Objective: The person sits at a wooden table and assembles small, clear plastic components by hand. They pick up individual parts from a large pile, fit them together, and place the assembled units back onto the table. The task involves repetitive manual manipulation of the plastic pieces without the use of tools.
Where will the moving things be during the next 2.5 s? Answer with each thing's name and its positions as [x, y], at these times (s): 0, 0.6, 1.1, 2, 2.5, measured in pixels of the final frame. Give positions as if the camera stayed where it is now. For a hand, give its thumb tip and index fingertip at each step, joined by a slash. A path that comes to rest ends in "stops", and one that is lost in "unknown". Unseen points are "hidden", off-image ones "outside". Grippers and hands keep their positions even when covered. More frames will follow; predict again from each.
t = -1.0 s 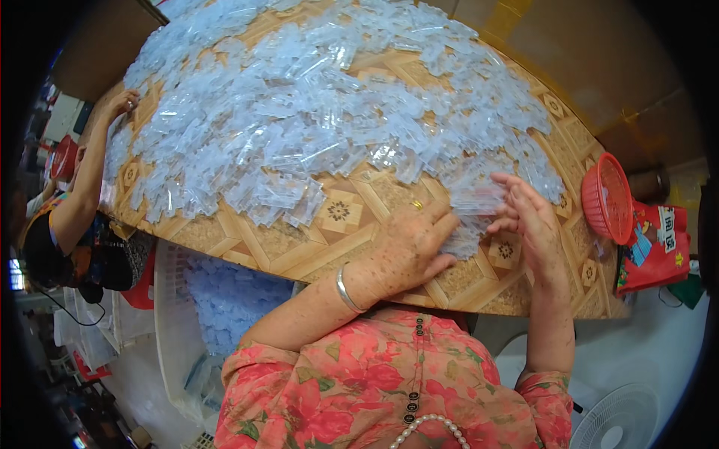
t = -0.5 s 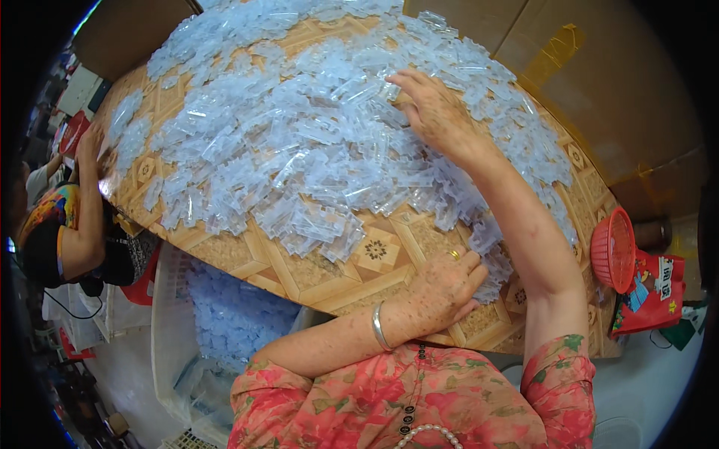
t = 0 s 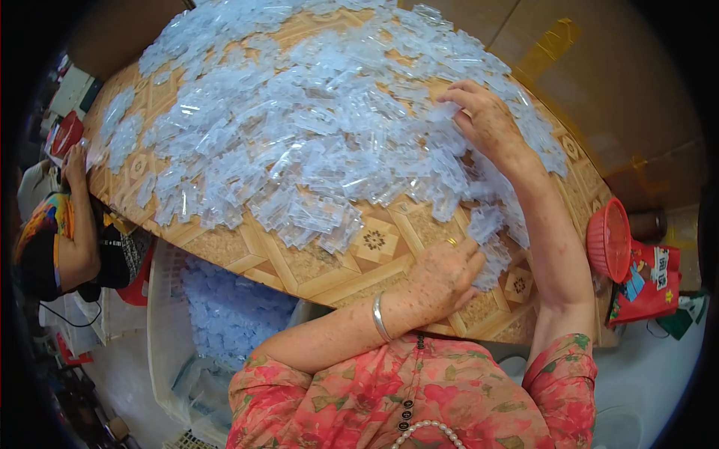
clear plastic piece: hidden [528, 278] [502, 283] [495, 283] [506, 282]
clear plastic piece: hidden [482, 272] [482, 272] [473, 268] [490, 256]
left hand: [468, 294]/[480, 261] [463, 280]/[474, 250] [465, 284]/[477, 250] [470, 278]/[466, 251] [479, 258]/[484, 235]
right hand: [460, 116]/[443, 100] [528, 287]/[538, 267] [509, 295]/[529, 268] [495, 292]/[514, 269] [500, 280]/[519, 267]

